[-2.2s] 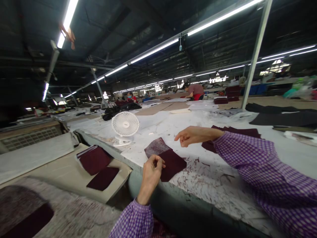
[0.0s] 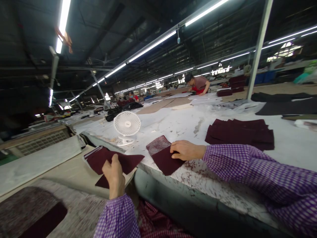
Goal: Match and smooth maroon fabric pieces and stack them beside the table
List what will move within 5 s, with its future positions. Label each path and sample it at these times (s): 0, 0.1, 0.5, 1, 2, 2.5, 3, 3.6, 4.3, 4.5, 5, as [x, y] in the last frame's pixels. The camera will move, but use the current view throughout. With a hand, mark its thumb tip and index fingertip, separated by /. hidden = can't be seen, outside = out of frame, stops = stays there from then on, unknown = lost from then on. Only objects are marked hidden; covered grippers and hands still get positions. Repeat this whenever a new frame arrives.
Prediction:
maroon fabric piece: [140, 159] [138, 159] [172, 154] [174, 170] [180, 166] [181, 166] [179, 167] stops
right hand: [173, 156]/[171, 155] [170, 153]/[170, 153] [173, 154]/[168, 140] [172, 161]/[161, 148] [181, 151]/[177, 151] [182, 146]/[178, 145] [181, 149]/[175, 150] [184, 149]/[174, 150] [184, 149]/[173, 152] [184, 148]/[172, 153] [182, 150]/[170, 153]

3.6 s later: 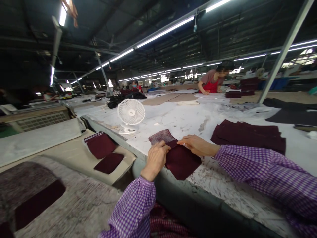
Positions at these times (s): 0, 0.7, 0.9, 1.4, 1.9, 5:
maroon fabric piece: [182, 162] [182, 163] [181, 163] [180, 164] [179, 165] [254, 135]
right hand: [188, 145]/[176, 145] [188, 145]/[175, 147] [187, 145]/[175, 147] [186, 146]/[173, 148] [175, 152]/[166, 151] [224, 116]/[220, 111]

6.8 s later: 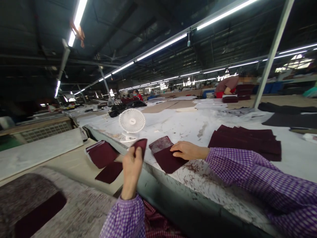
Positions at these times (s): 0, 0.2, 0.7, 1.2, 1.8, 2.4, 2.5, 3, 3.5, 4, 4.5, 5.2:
maroon fabric piece: [137, 148] [170, 157] [177, 169] [180, 171] [182, 172] [182, 172] [182, 172] [182, 171] [180, 172] stops
left hand: [139, 148]/[140, 155] [171, 158]/[175, 163] [170, 149]/[171, 148] [173, 152]/[175, 151] [174, 152]/[176, 151] [175, 152]/[178, 154] [175, 152]/[177, 154] [174, 151]/[177, 153] [170, 154]/[173, 156] [170, 157]/[173, 159] [171, 157]/[173, 160] [165, 160]/[167, 161]
right hand: [173, 155]/[171, 154] [172, 144]/[172, 152] [181, 157]/[171, 146] [183, 157]/[179, 155] [183, 156]/[178, 155] [183, 156]/[179, 155] [184, 151]/[180, 152] [182, 151]/[176, 151] [183, 153]/[176, 153] [186, 154]/[176, 156] [181, 149]/[173, 152] [182, 156]/[168, 158]

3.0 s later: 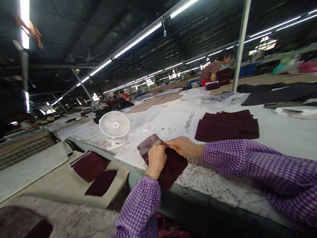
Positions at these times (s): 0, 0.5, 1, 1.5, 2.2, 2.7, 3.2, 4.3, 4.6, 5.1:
maroon fabric piece: [171, 167] [169, 169] [168, 168] [166, 168] [165, 170] [162, 172] [162, 173] [205, 120] [217, 125] [222, 126]
left hand: [164, 148]/[167, 149] [160, 152]/[163, 153] [160, 155]/[163, 156] [160, 155]/[163, 157] [154, 159]/[157, 160] [148, 162]/[152, 162] [146, 163]/[150, 165] [153, 161]/[155, 158] [167, 161]/[168, 163] [155, 155]/[159, 158]
right hand: [170, 147]/[165, 147] [172, 148]/[166, 149] [175, 148]/[166, 152] [170, 145]/[162, 148] [171, 151]/[158, 156] [169, 153]/[154, 159] [168, 154]/[151, 161] [204, 113]/[200, 110] [216, 117]/[212, 115] [169, 146]/[161, 141]

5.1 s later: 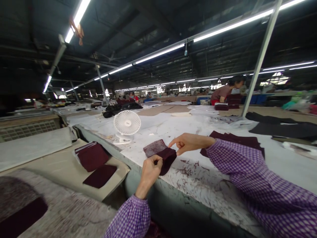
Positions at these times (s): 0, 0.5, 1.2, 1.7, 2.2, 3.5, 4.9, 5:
maroon fabric piece: [167, 159] [170, 160] [167, 163] [153, 157] [117, 158] [165, 178] [173, 176] [173, 176]
left hand: [161, 160]/[164, 163] [164, 155]/[166, 164] [160, 155]/[162, 164] [140, 151]/[143, 156] [120, 152]/[118, 157] [147, 148]/[155, 159] [167, 157]/[169, 159] [167, 157]/[169, 159]
right hand: [177, 154]/[169, 148] [169, 152]/[166, 152] [164, 155]/[164, 157] [167, 160]/[167, 159] [168, 155]/[166, 156] [165, 167]/[157, 144] [176, 159]/[169, 156] [176, 158]/[168, 152]

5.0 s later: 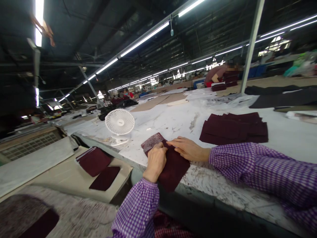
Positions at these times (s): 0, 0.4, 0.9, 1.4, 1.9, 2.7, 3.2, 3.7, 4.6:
maroon fabric piece: [172, 169] [173, 169] [170, 171] [168, 172] [167, 173] [167, 173] [168, 171] [169, 170] hidden
left hand: [165, 149]/[169, 151] [166, 149]/[169, 150] [157, 159]/[160, 159] [152, 163]/[154, 163] [148, 165]/[150, 166] [148, 161]/[153, 174] [149, 165]/[150, 173] [151, 169]/[152, 175] [164, 156]/[167, 159]
right hand: [175, 149]/[166, 145] [175, 151]/[165, 145] [177, 150]/[165, 151] [171, 154]/[156, 159] [170, 155]/[153, 161] [165, 156]/[150, 161] [169, 156]/[157, 149] [166, 144]/[160, 147] unknown

